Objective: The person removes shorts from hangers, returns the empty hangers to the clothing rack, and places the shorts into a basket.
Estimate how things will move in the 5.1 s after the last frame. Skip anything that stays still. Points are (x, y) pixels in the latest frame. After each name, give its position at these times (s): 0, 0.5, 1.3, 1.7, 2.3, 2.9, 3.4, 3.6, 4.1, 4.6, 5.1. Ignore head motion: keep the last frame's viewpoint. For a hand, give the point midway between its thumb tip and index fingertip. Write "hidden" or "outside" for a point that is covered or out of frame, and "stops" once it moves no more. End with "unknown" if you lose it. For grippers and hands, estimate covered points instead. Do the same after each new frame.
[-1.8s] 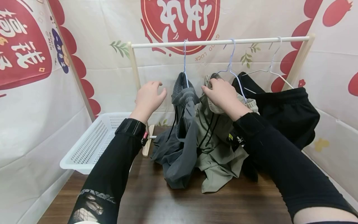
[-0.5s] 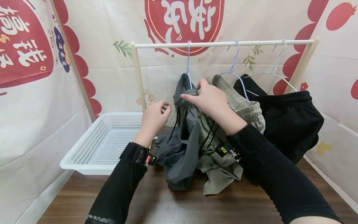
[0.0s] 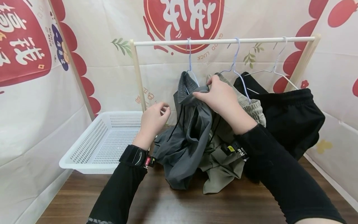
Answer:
dark gray shorts: (185, 136) (192, 134) (193, 134) (193, 133) (193, 127) (194, 132) (197, 138) (198, 141) (197, 146) (196, 149) (196, 152)
light blue wire hanger: (191, 75) (193, 80) (192, 80) (192, 79) (195, 71) (199, 76) (201, 87) (201, 91) (202, 100) (201, 106) (199, 114)
left hand: (175, 107) (175, 109) (173, 110) (171, 110) (171, 108) (172, 108) (170, 109) (169, 109) (168, 110) (166, 110) (160, 113)
right hand: (207, 89) (218, 91) (213, 86) (217, 83) (221, 76) (228, 85) (233, 97) (234, 101) (236, 111) (235, 118) (234, 125)

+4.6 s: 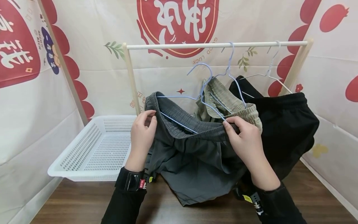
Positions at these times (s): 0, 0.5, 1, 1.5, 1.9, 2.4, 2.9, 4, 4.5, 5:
dark gray shorts: (191, 154) (191, 157) (191, 157) (190, 159) (190, 162) (189, 162) (189, 163) (187, 162) stops
light blue wire hanger: (196, 110) (194, 118) (193, 120) (190, 124) (186, 129) (185, 131) (192, 135) (192, 133) (192, 131) (194, 130)
left hand: (160, 114) (154, 117) (154, 118) (154, 114) (153, 117) (149, 120) (151, 121) (142, 121) (139, 120) (138, 119)
right hand: (231, 122) (230, 129) (230, 131) (228, 133) (226, 137) (225, 139) (219, 140) (222, 137) stops

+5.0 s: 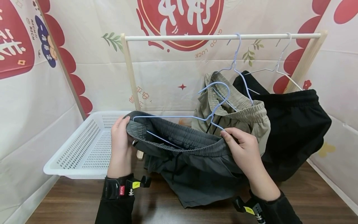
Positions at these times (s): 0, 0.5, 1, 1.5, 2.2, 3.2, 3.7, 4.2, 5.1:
dark gray shorts: (188, 160) (188, 160) (188, 158) (190, 158) (191, 160) (196, 164) stops
light blue wire hanger: (196, 128) (197, 126) (197, 124) (198, 119) (193, 115) (192, 106) stops
left hand: (137, 116) (137, 116) (140, 113) (147, 113) (163, 117) (183, 121) (193, 129) (198, 132) (198, 133)
right hand: (228, 134) (228, 133) (227, 132) (228, 129) (221, 124) (218, 119) (216, 120) (213, 119) (212, 119)

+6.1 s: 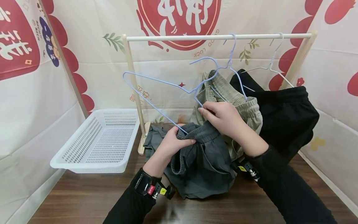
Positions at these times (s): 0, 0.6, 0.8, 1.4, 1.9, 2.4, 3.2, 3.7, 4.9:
dark gray shorts: (197, 161) (197, 161) (198, 162) (199, 162) (198, 164) (196, 164) (193, 164) (190, 164) (190, 168)
light blue wire hanger: (179, 101) (176, 97) (176, 98) (180, 86) (190, 77) (196, 68) (202, 76) (199, 79) (197, 78)
left hand: (198, 133) (202, 135) (203, 136) (206, 138) (204, 141) (198, 142) (191, 142) (188, 142) (190, 146)
right hand: (210, 113) (204, 107) (203, 107) (205, 97) (210, 88) (215, 81) (223, 86) (213, 80) (204, 72)

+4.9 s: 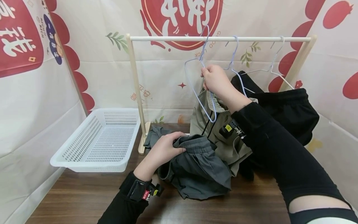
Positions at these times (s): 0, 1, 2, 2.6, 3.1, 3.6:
dark gray shorts: (194, 165) (193, 165) (186, 155) (175, 145) (173, 135) (172, 125)
light blue wire hanger: (201, 78) (199, 82) (204, 84) stops
left hand: (193, 143) (192, 143) (177, 123) (166, 103) (163, 87) (165, 73)
right hand: (207, 72) (206, 80) (211, 97) (218, 102) (220, 120) (200, 132)

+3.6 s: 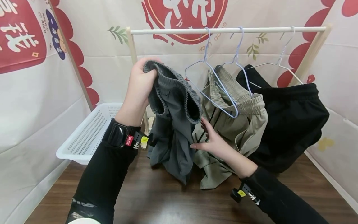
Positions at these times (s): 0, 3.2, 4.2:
dark gray shorts: (173, 121) (181, 120) (174, 120)
left hand: (166, 67) (175, 123) (171, 110)
right hand: (203, 129) (195, 94) (177, 98)

